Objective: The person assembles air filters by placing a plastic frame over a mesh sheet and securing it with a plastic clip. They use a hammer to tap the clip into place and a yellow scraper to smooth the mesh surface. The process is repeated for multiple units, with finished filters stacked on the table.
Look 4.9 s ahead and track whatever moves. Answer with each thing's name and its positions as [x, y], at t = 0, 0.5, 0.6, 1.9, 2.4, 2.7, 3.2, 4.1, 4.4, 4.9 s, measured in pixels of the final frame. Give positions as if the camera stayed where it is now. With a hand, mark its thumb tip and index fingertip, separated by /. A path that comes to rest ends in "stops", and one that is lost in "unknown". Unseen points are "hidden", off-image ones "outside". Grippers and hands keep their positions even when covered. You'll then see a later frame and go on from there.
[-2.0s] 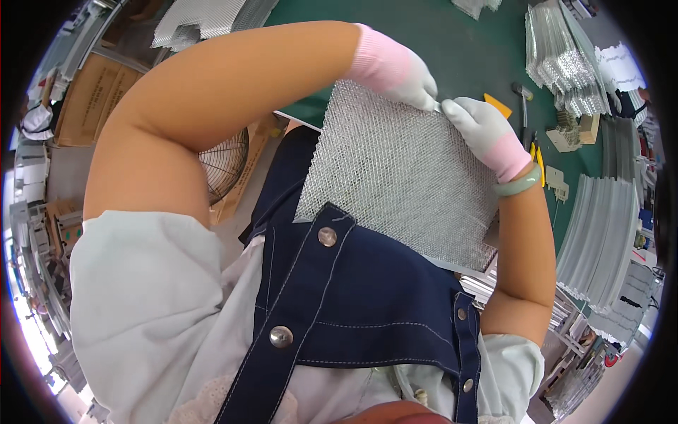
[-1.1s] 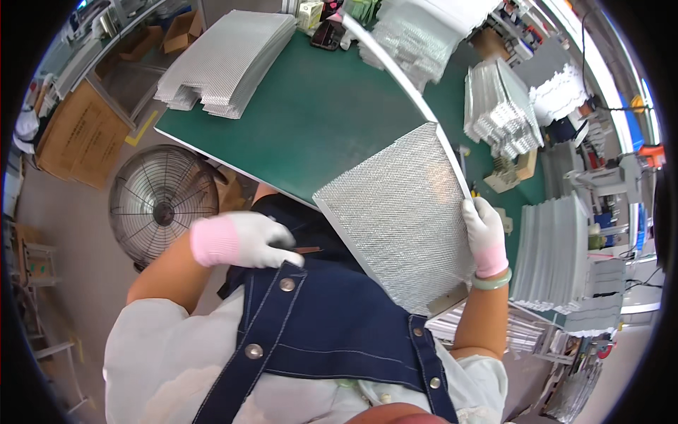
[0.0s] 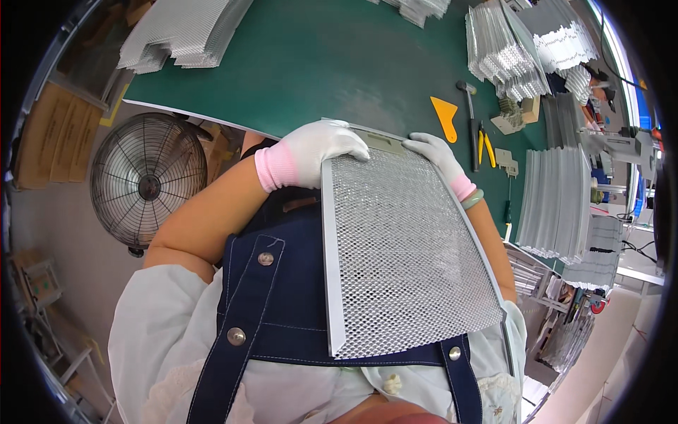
metal-framed mesh filter: [405, 235] [384, 230] [385, 230] [472, 64] [472, 55] [469, 55] [471, 47] [425, 131] [426, 140] [431, 151]
left hand: [348, 180]/[363, 159] [339, 247]/[359, 233] [345, 228]/[362, 213] outside outside outside outside [451, 74]/[446, 71] [436, 83]/[422, 66] [475, 119]/[468, 101]
right hand: [415, 158]/[406, 141] [413, 154]/[404, 144] [412, 156]/[406, 145] [548, 93]/[545, 74] [553, 71]/[548, 68] [545, 76]/[551, 71] [540, 73]/[547, 45] [493, 118]/[493, 98] [487, 126]/[486, 107] [494, 138]/[496, 118]

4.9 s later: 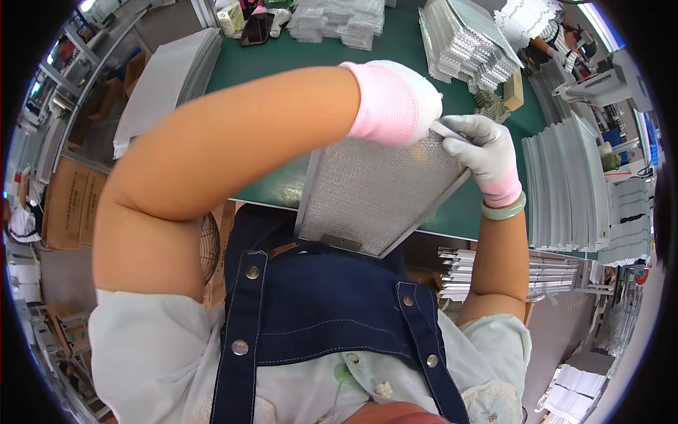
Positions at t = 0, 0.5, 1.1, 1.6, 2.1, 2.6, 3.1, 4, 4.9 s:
metal-framed mesh filter: [373, 182] [377, 180] [376, 181] [379, 184] [371, 192] [371, 203] [361, 208] [362, 93] [366, 85]
small hammer with black handle: [431, 105] [431, 105] [431, 105] [431, 105] [431, 105] [431, 105] [431, 105] [431, 105] [442, 124]
left hand: [408, 133]/[398, 115] [379, 124]/[368, 110] [383, 110]/[366, 70] [372, 124]/[381, 88] [356, 142]/[355, 107] [372, 142]/[370, 111] [347, 147]/[351, 110] [426, 195]/[413, 142] [424, 168]/[414, 133]
right hand: [443, 144]/[441, 121] [446, 151]/[443, 127] [431, 132]/[442, 137] [434, 140]/[439, 138] [416, 146]/[426, 125] [382, 138]/[381, 112] [363, 142]/[360, 109] [395, 179]/[398, 152] [436, 124]/[439, 128]

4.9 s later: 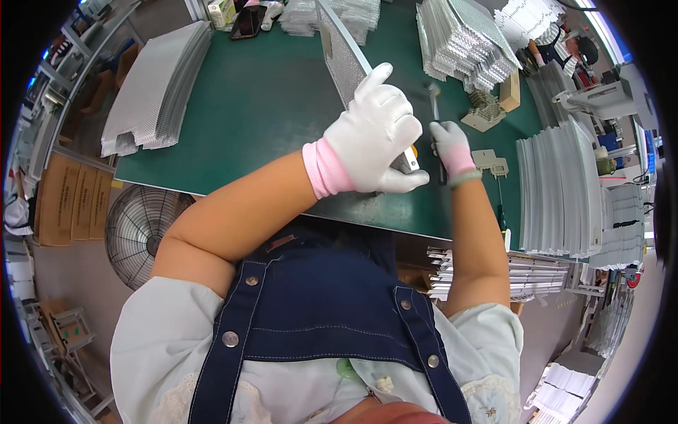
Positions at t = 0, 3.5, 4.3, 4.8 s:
metal-framed mesh filter: [358, 85] [379, 96] stops
small hammer with black handle: [436, 125] [457, 184] stops
gray and orange rivet gun: [614, 98] [544, 69] [509, 64] [573, 112]
left hand: [415, 174]/[406, 138] [443, 167]/[451, 135] [451, 164]/[447, 134] [451, 169]/[447, 133]
right hand: [430, 124]/[433, 129] [586, 45]/[570, 25] outside [632, 96]/[614, 58]

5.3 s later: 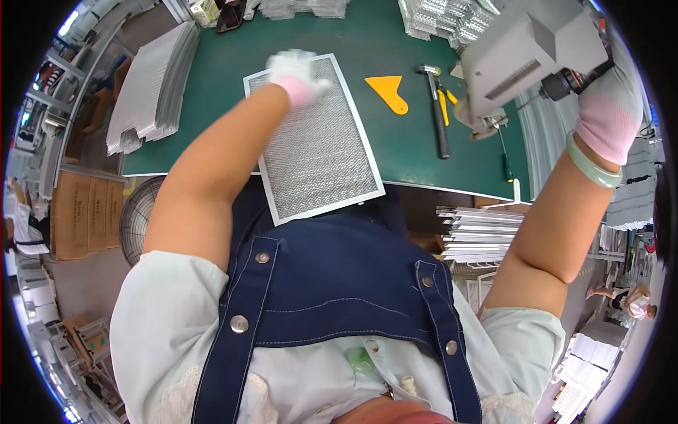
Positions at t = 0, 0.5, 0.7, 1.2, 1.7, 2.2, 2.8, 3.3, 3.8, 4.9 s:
metal-framed mesh filter: [316, 143] [386, 115] [391, 197] [399, 200] [399, 163] [406, 170] [400, 171] [395, 165] [277, 151] [243, 87]
small hammer with black handle: [436, 108] [436, 108] [436, 108] [436, 108] [436, 108] [436, 108] [436, 108] [436, 108] [436, 108] outside
gray and orange rivet gun: [535, 58] [561, 56] [471, 69] [457, 79] [548, 32] [546, 34] [517, 47] [478, 38] hidden hidden
left hand: [321, 90]/[307, 69] [357, 73]/[357, 44] [358, 199]/[358, 187] [368, 196]/[368, 186] [375, 136]/[376, 124] [405, 140]/[399, 126] [402, 143]/[395, 129] [391, 137]/[386, 121] [175, 172]/[184, 150] [173, 139]/[169, 132]

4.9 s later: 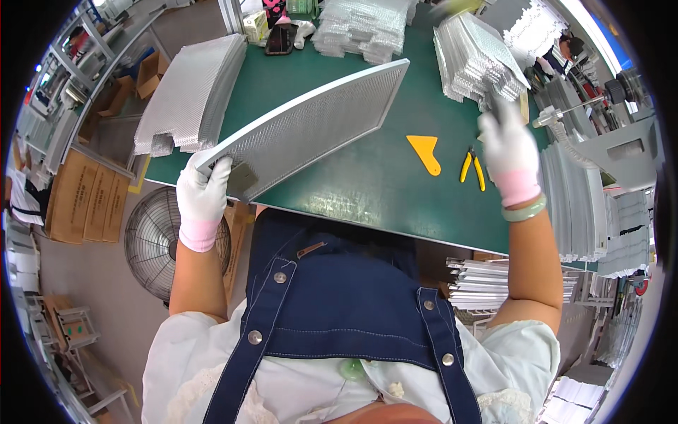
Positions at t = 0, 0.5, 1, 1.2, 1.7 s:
metal-framed mesh filter: [307, 127] [315, 158] [323, 163] [323, 163] [337, 146]
small hammer with black handle: [487, 83] [443, 141] [402, 125] [408, 106] [430, 141]
left hand: [226, 161]/[221, 151] [344, 245]/[355, 225] [260, 207]/[246, 225] [266, 208]/[252, 230] [284, 194]/[288, 195]
right hand: [479, 123]/[488, 111] [454, 173]/[460, 158] [416, 150]/[416, 128] [418, 143]/[418, 118] [437, 175]/[444, 150]

